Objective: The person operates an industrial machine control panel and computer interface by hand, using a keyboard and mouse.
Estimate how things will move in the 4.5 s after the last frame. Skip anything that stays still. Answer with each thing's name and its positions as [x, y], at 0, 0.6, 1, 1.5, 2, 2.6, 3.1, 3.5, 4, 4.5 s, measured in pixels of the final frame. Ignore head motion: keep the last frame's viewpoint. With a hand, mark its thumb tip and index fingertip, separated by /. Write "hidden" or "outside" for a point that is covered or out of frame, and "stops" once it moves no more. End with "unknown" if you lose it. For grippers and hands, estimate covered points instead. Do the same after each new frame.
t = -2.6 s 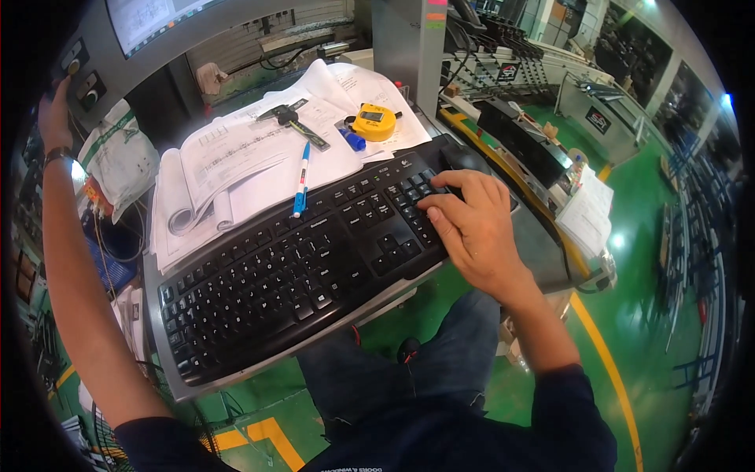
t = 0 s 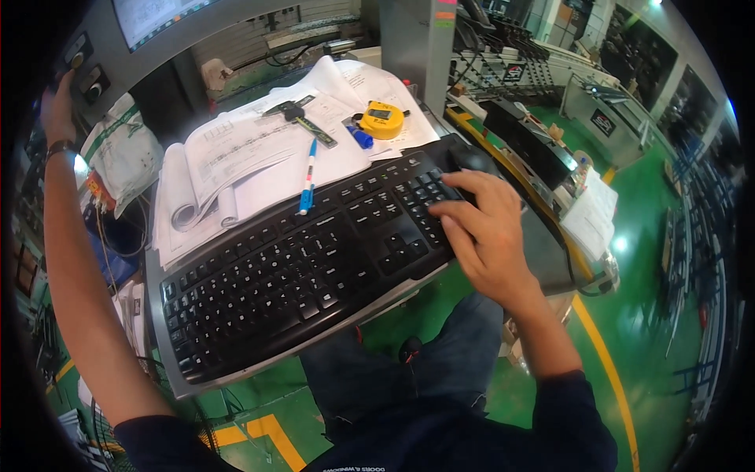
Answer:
right hand: [452, 221]/[446, 213] [381, 258]/[368, 245] [467, 171]/[470, 141] [472, 183]/[470, 150] [473, 181]/[470, 151] [475, 182]/[470, 151] [475, 182]/[470, 151] [474, 183]/[469, 151] [469, 180]/[469, 147] [463, 176]/[465, 147]

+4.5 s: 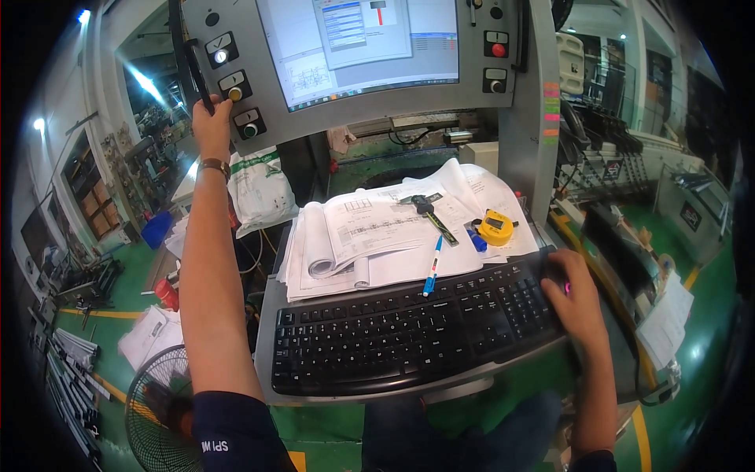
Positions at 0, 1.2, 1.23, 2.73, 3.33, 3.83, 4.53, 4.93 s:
left hand: [228, 99]/[218, 96] [228, 99]/[218, 97] [228, 99]/[218, 97] [228, 100]/[218, 98] [229, 100]/[219, 98] [243, 121]/[225, 115] stops

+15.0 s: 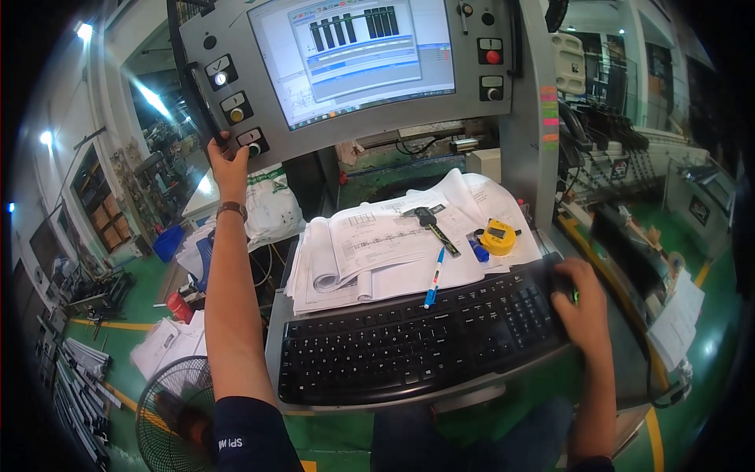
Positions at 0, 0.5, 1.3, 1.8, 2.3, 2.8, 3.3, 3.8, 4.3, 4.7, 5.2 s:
left hand: [243, 145]/[226, 133] [243, 146]/[227, 134] [243, 146]/[225, 133] [243, 146]/[225, 133] [227, 138]/[215, 128] [233, 137]/[216, 129] [234, 136]/[218, 126] [245, 134]/[228, 127] [234, 135]/[218, 126] [234, 136]/[218, 127] [243, 146]/[226, 132]
right hand: [562, 297]/[564, 269] [562, 296]/[564, 268] [560, 297]/[563, 269] [556, 294]/[563, 268] [561, 293]/[561, 279] [545, 315]/[539, 306] [532, 326]/[525, 319] [538, 333]/[534, 328] [540, 337]/[534, 334] [538, 329]/[531, 325] [474, 354]/[469, 341]

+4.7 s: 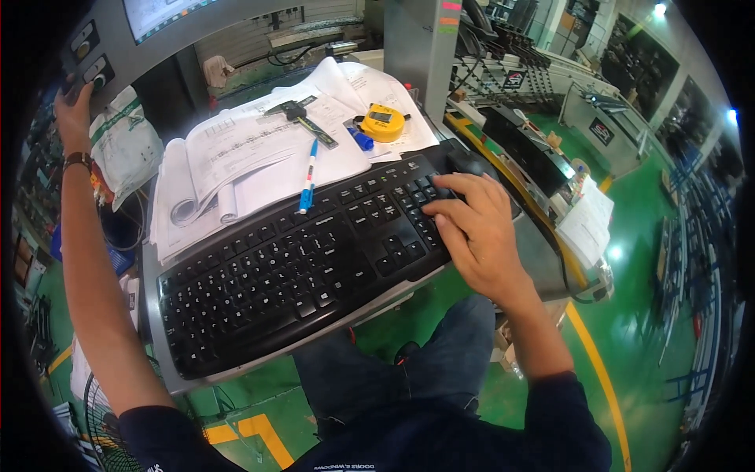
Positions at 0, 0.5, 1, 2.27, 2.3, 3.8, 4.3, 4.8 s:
right hand: [452, 224]/[443, 220] [379, 263]/[370, 248] [391, 262]/[384, 249] [398, 280]/[399, 266] [397, 281]/[398, 266] [482, 218]/[473, 209] [455, 211]/[445, 204] [456, 244]/[448, 238]

